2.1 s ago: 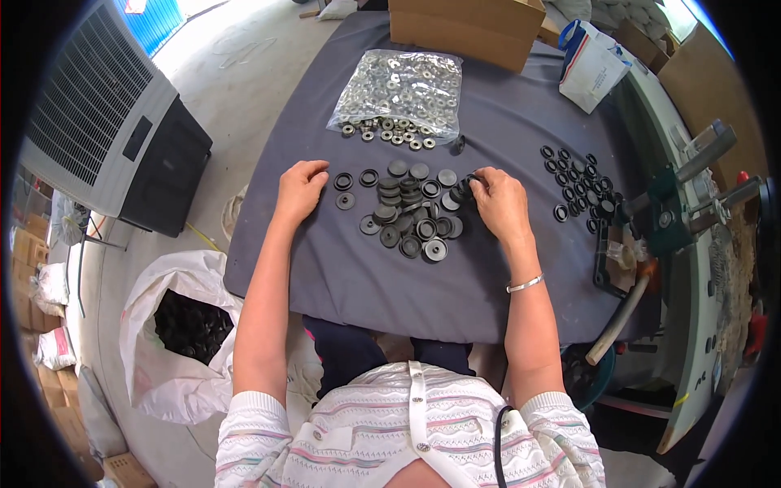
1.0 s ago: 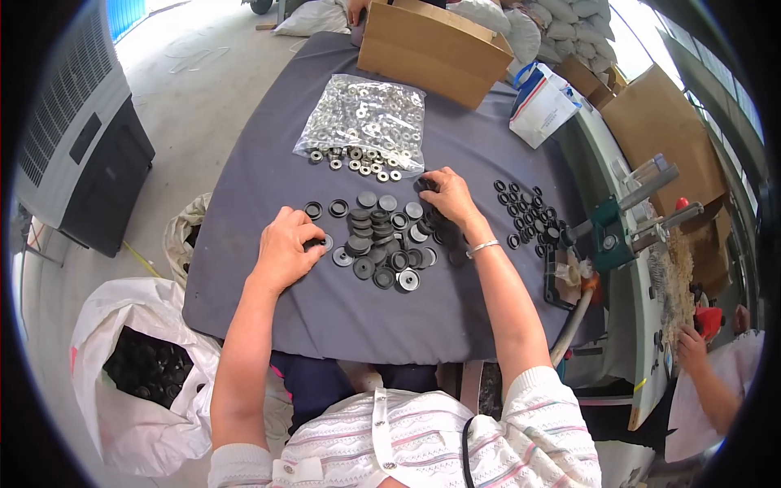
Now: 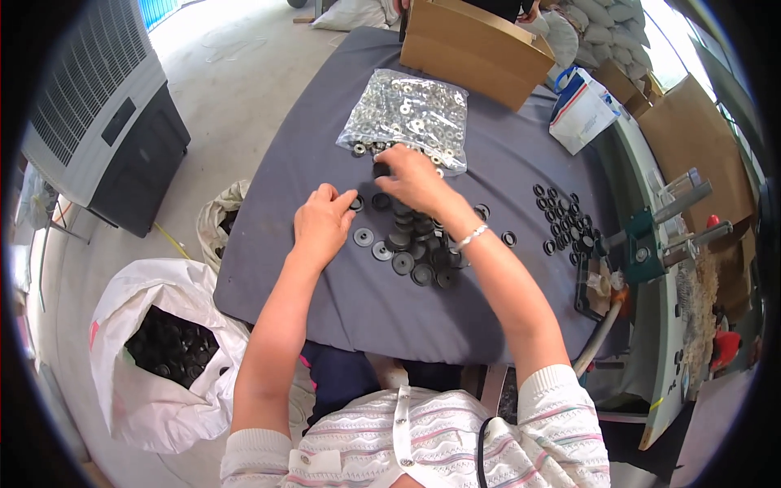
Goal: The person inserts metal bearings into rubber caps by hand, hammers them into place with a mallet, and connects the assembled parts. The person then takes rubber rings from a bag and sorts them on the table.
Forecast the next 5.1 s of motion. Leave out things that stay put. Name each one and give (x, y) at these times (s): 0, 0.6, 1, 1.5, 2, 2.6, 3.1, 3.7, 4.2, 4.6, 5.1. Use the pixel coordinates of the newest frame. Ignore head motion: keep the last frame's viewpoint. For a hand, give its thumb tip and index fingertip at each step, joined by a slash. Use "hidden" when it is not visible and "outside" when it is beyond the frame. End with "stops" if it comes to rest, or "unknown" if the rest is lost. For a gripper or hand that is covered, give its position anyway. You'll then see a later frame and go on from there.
black plastic disc with center hole: (382, 170) (361, 184) stops
gray plastic disc with center hole: (364, 237) (364, 237) (364, 237) (369, 232) (399, 219) (674, 338) hidden hidden hidden hidden hidden
bunch of black round caps: (356, 203) (356, 202) (348, 208) (346, 208) (350, 205) (331, 193) (332, 190) (337, 199) (342, 208) (346, 206) (348, 194)
black plastic disc with center hole: (383, 250) (383, 250) (383, 250) (383, 250) (383, 250) (383, 250) (383, 250) (383, 250) (383, 250) (382, 250) (368, 243)
left hand: (350, 213)/(353, 196) (356, 214)/(350, 199) (349, 212)/(342, 201) (350, 210)/(343, 198) (351, 209)/(346, 198) (328, 195)/(324, 185) (330, 191)/(324, 182) (346, 203)/(340, 190) (346, 210)/(341, 195) (354, 209)/(343, 196) (352, 201)/(350, 173)
right hand: (383, 180)/(383, 165) (386, 205)/(391, 190) (407, 209)/(401, 205) (374, 232)/(375, 228) (407, 227)/(407, 221) (672, 336)/(671, 333) (684, 345)/(680, 349) (658, 326)/(653, 328) (481, 294)/(476, 289) (394, 252)/(396, 253) (377, 242)/(379, 241)

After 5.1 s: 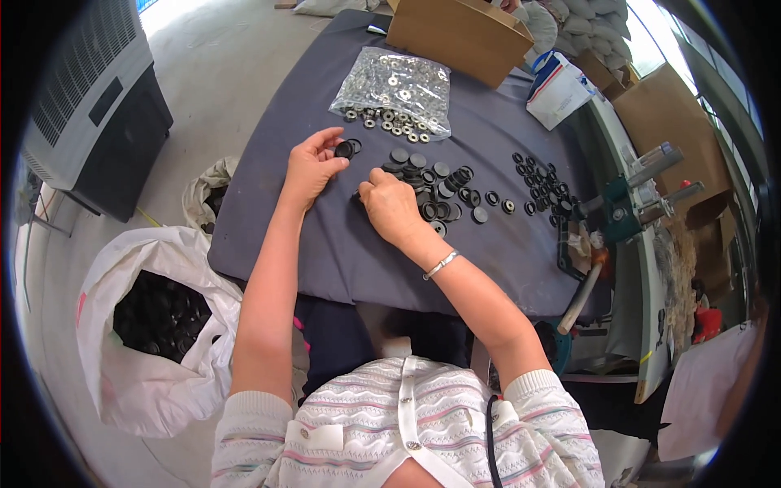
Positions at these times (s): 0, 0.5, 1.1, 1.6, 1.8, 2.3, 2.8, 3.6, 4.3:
bunch of black round caps: (343, 150) (338, 167) (328, 161) (331, 166) (333, 170) (322, 162) (307, 156) (329, 170) (328, 170)
black plastic disc with center hole: hidden hidden (393, 180) (355, 171) stops
left hand: (345, 159)/(343, 134) (334, 161)/(338, 153) (329, 153)/(333, 148) (330, 159)/(335, 150) (329, 162)/(333, 152) (323, 155)/(330, 145) (304, 145)/(309, 138) (327, 156)/(327, 149) (333, 176)/(325, 163)
right hand: (368, 198)/(370, 198) (403, 175)/(405, 174) (396, 175)/(396, 172) (358, 163)/(356, 160) (364, 158)/(362, 155) (392, 194)/(396, 184) (367, 166)/(369, 155) (398, 160)/(400, 153) (387, 150)/(389, 150)

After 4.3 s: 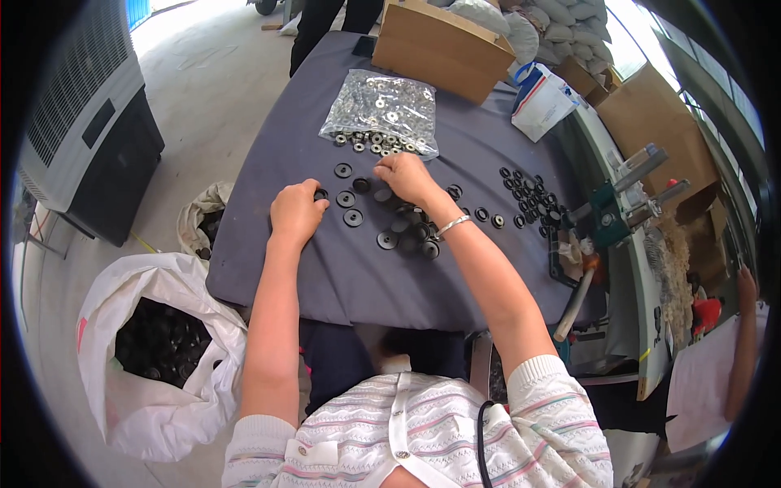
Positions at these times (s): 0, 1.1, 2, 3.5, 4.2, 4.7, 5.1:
bunch of black round caps: (320, 195) (294, 183) (302, 195) (362, 208) (379, 211) (479, 277) (536, 364)
small stack of black round caps: hidden hidden hidden (402, 229) (511, 237) (517, 281) (538, 373)
left hand: (325, 201)/(316, 189) (283, 159)/(298, 170) (307, 168)/(307, 166) (365, 214)/(356, 205) (381, 189)/(383, 198) (480, 257)/(492, 265) (542, 351)/(541, 353)
right hand: (377, 174)/(379, 173) (388, 195)/(386, 187) (365, 178)/(374, 171) (403, 247)/(408, 246) (517, 231)/(509, 232) (532, 275)/(526, 262) (554, 366)/(549, 358)

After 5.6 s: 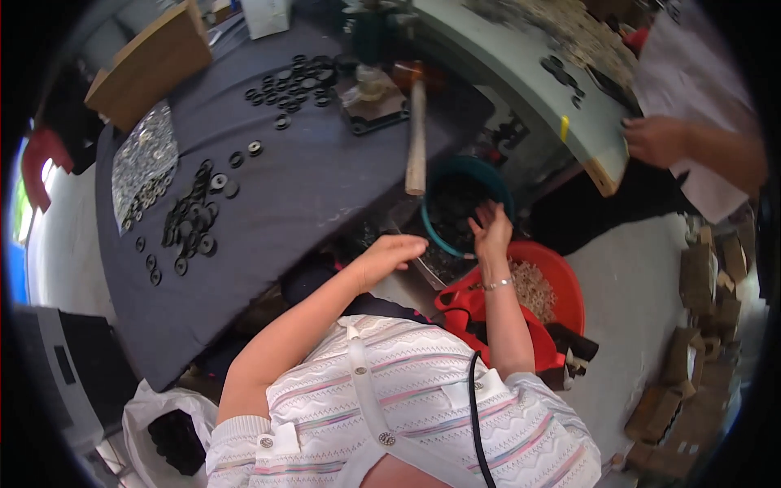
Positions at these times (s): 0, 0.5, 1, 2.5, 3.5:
left hand: (424, 242)/(428, 241) (308, 258)/(309, 247) (236, 269)/(234, 261) (144, 233)/(144, 225) (143, 284)/(143, 268)
right hand: (502, 200)/(488, 197) (294, 131)/(306, 96) (281, 102)/(286, 76) (210, 176)/(202, 165) (221, 189)/(210, 184)

